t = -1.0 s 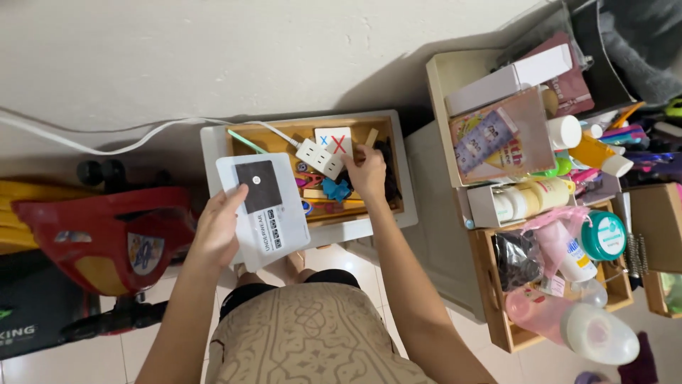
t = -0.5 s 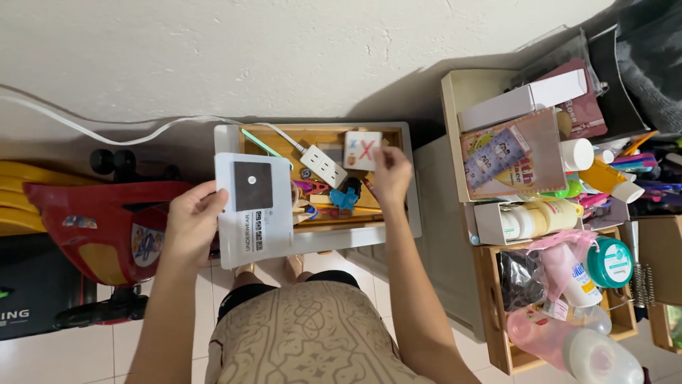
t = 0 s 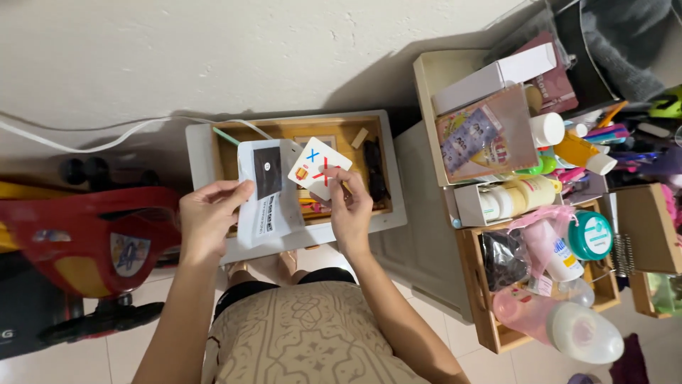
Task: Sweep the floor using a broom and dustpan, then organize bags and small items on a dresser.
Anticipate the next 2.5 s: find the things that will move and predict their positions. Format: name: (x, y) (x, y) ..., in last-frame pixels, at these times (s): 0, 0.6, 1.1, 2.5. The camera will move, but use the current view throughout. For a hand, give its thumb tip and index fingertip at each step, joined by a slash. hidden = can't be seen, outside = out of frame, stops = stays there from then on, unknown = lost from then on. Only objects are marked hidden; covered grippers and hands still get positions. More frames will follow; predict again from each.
translucent plastic zip pouch with black label: (269, 192) (240, 211) (254, 228) (259, 229)
white letter X flashcard: (319, 167) (268, 207) (275, 207) hidden
left hand: (248, 185)/(245, 184) (265, 218)/(257, 221) (246, 231)/(234, 228) (246, 238)/(242, 198)
right hand: (334, 180)/(326, 175) (271, 234)/(266, 230) (297, 207)/(297, 208) (267, 227)/(281, 215)

